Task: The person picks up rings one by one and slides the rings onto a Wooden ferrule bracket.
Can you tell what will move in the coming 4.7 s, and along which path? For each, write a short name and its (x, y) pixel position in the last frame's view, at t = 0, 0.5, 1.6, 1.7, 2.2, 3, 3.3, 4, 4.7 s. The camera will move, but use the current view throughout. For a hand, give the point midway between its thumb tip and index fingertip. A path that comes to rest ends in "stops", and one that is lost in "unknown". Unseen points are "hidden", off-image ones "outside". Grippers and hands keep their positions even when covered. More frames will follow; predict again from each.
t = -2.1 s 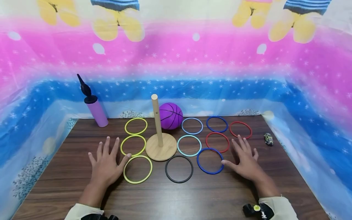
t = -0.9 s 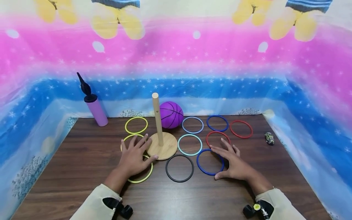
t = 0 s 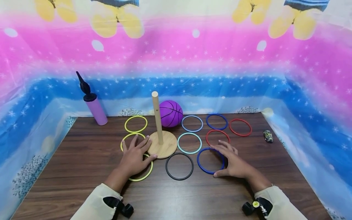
dark blue ring: (211, 161) (212, 157) (204, 139) (203, 137) (197, 129) (180, 106) (173, 100) (159, 110) (162, 132)
right hand: (207, 157) (206, 156) (200, 139) (198, 137) (193, 130) (176, 108) (170, 102) (158, 110) (161, 131)

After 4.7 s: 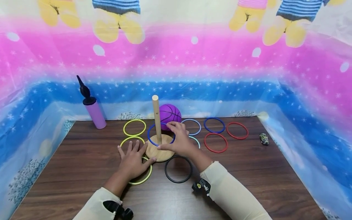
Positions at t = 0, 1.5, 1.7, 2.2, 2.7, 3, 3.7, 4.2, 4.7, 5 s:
dark blue ring: (161, 135) (161, 146) stops
right hand: (160, 133) (160, 143) (162, 143) (161, 144) (174, 141) (183, 135) (204, 123) (206, 123) stops

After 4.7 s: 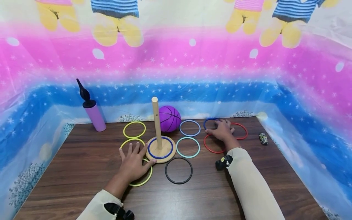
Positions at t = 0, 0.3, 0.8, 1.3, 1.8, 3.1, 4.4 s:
dark blue ring: (214, 126) (214, 126) (213, 124) (206, 120) (193, 116) (163, 108) (160, 140)
right hand: (206, 125) (206, 125) (206, 122) (199, 120) (186, 117) (159, 111) (156, 139)

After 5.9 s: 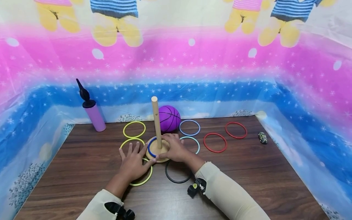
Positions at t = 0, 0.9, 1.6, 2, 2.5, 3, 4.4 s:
right hand: (155, 145) (156, 145) (157, 145) (157, 145) (166, 145) (177, 141) (185, 146)

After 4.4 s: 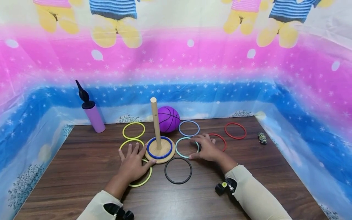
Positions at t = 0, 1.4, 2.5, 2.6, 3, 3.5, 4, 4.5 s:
light turquoise ring: (187, 148) (187, 144) (189, 130) (188, 130) (186, 127) (184, 116) (172, 107) (162, 106)
right hand: (185, 146) (187, 143) (191, 136) (190, 136) (187, 133) (184, 123) (174, 116) (165, 116)

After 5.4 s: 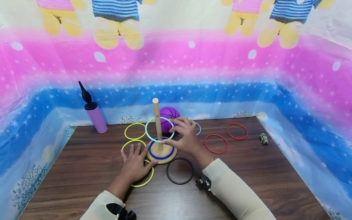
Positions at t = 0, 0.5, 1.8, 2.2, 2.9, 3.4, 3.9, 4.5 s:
light turquoise ring: (160, 130) (159, 138) (161, 146) stops
right hand: (164, 137) (164, 143) (164, 147) (163, 147) (163, 149) (163, 147) (163, 145) (166, 145)

